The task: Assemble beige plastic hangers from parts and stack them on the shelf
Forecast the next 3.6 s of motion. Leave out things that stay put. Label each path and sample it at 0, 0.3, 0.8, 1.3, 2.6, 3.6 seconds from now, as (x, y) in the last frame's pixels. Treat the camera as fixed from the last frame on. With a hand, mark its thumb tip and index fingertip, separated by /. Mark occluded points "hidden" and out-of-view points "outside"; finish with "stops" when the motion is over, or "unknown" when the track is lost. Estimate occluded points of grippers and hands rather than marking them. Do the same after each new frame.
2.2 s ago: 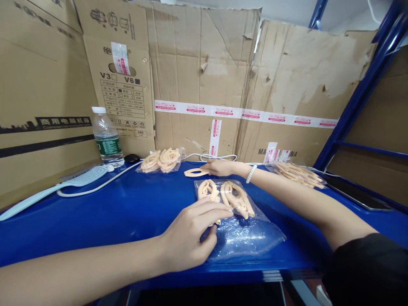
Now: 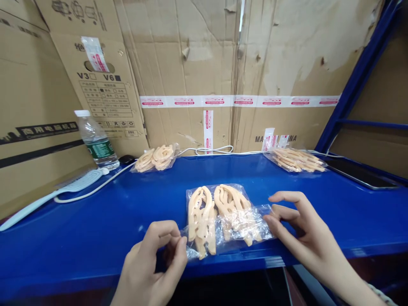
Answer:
clear bag packed with beige hangers: (222, 218) (222, 219) (222, 219) (220, 213) (154, 154) (155, 150)
left hand: (182, 239)/(179, 238) (184, 244)/(196, 245) (180, 258)/(192, 245) unknown
right hand: (271, 216)/(271, 206) (267, 224)/(262, 229) (272, 240)/(254, 225) (278, 217)/(268, 221) (169, 135)/(174, 134) (217, 109)/(220, 115)

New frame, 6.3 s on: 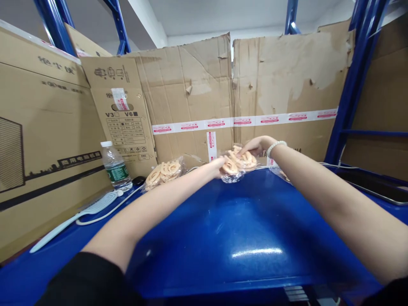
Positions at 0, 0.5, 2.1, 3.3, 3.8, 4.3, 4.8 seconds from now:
clear plastic bag: (236, 165) (209, 208) (235, 217) (230, 217) (213, 212) (205, 238) (206, 254)
bunch of folded beige hangers: (237, 162) (210, 207) (216, 215) (226, 213) (225, 192) (244, 156) (219, 185)
left hand: (238, 158)/(240, 161) (205, 195)/(209, 192) (207, 232)/(215, 193) (205, 227)/(201, 187) (200, 185)/(193, 178) (190, 219)/(197, 209) (181, 251)/(190, 231)

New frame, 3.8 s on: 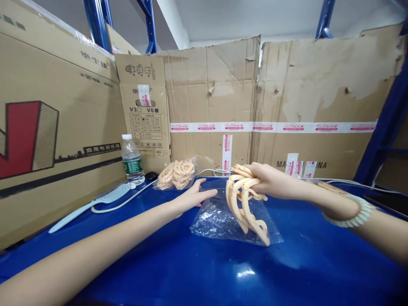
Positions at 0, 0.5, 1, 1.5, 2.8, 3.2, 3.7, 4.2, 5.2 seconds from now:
clear plastic bag: (229, 219) (219, 247) (222, 267) (217, 237) (195, 165) (193, 164) (189, 164) (198, 165) (188, 177)
bunch of folded beige hangers: (245, 200) (270, 163) (232, 191) stops
left hand: (217, 189)/(207, 180) (205, 223)/(211, 213) (196, 259)/(205, 237) (184, 197)/(192, 201) (189, 164)/(184, 161) (185, 158)/(183, 158) (182, 162)/(180, 162) (190, 171)/(191, 165) (227, 224)/(232, 209)
right hand: (245, 187)/(251, 186) (267, 158)/(269, 160) (229, 189)/(222, 186) (240, 172)/(240, 173) (253, 203)/(249, 203) (250, 203)/(245, 200) (248, 193)/(248, 195) (254, 195)/(255, 199) (253, 204)/(253, 205)

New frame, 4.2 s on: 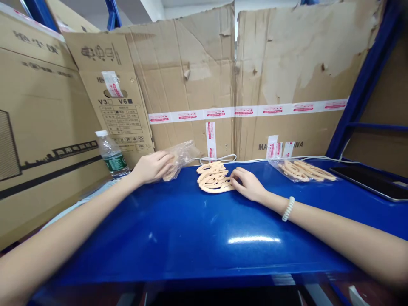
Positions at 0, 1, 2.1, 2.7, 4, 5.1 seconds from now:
clear plastic bag: (178, 158) (168, 171) stops
beige folding hanger body: (215, 186) (217, 189) (213, 197) (211, 197) (214, 223) (204, 205)
left hand: (170, 165)/(172, 159) (205, 209)/(211, 195) (209, 201)/(206, 200) (207, 196)/(200, 192) (211, 208)/(207, 220) (202, 184)/(209, 184)
right hand: (232, 180)/(233, 184) (231, 188)/(232, 189) (225, 191)/(230, 191) (232, 181)/(233, 174) (222, 217)/(225, 219) (241, 179)/(234, 171)

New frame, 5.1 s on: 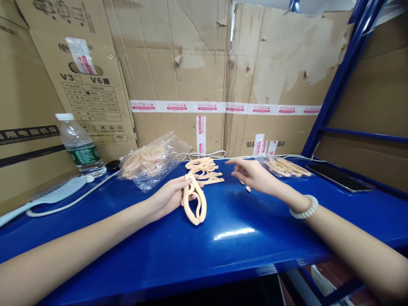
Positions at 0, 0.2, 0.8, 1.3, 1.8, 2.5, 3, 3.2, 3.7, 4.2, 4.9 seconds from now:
beige folding hanger body: (194, 201) (197, 201) (200, 197) (191, 190) (193, 189) (193, 190) (195, 192) (197, 196) (198, 198) (195, 199) (208, 203)
beige hanger arm piece: hidden hidden (224, 177) (239, 171) (234, 178) (230, 178) stops
small beige hanger clip hook: hidden hidden hidden hidden hidden hidden hidden hidden (207, 197) (210, 212) hidden
left hand: (194, 178)/(201, 178) (200, 188)/(203, 178) (204, 188)/(205, 190) (193, 180)/(196, 187) (195, 180)/(198, 186) (194, 180)/(198, 186) (197, 181)/(199, 188) (202, 186)/(205, 191) (203, 190)/(201, 197) (201, 191)/(205, 190) (202, 204)/(203, 203)
right hand: (234, 174)/(226, 165) (210, 219)/(200, 212) (212, 201)/(212, 201) (224, 184)/(223, 192) (236, 187)/(234, 192) (236, 194)/(234, 194) (236, 194)/(234, 193) (227, 190)/(217, 185) (214, 216)/(208, 210) (217, 194)/(205, 186) (209, 202)/(212, 211)

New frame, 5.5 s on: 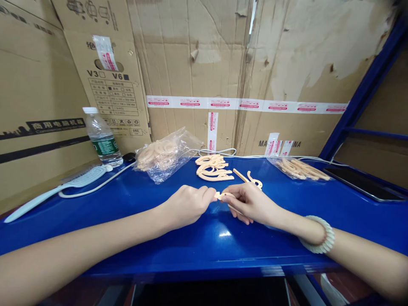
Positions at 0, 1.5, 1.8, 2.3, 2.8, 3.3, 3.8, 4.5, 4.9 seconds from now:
beige folding hanger body: (218, 196) (210, 194) (211, 196) (209, 195) (209, 205) (203, 193) (200, 189) (209, 192) (208, 190)
small beige hanger clip hook: hidden (218, 191) (217, 188) (232, 181) (230, 200) (229, 204) (236, 189) (230, 180) (229, 179)
left hand: (211, 199)/(208, 201) (212, 180)/(206, 174) (212, 181)/(206, 176) (207, 181)/(205, 162) (220, 212)/(220, 207) (215, 205)/(215, 210) (208, 207)/(215, 218) (215, 207)/(222, 213) (212, 201)/(221, 209)
right hand: (220, 197)/(231, 210) (236, 192)/(225, 186) (227, 213)/(223, 210) (227, 208)/(228, 206) (223, 211)/(226, 208) (222, 215)/(224, 207) (226, 196)/(230, 195) (233, 192)/(230, 193) (235, 192)/(231, 195)

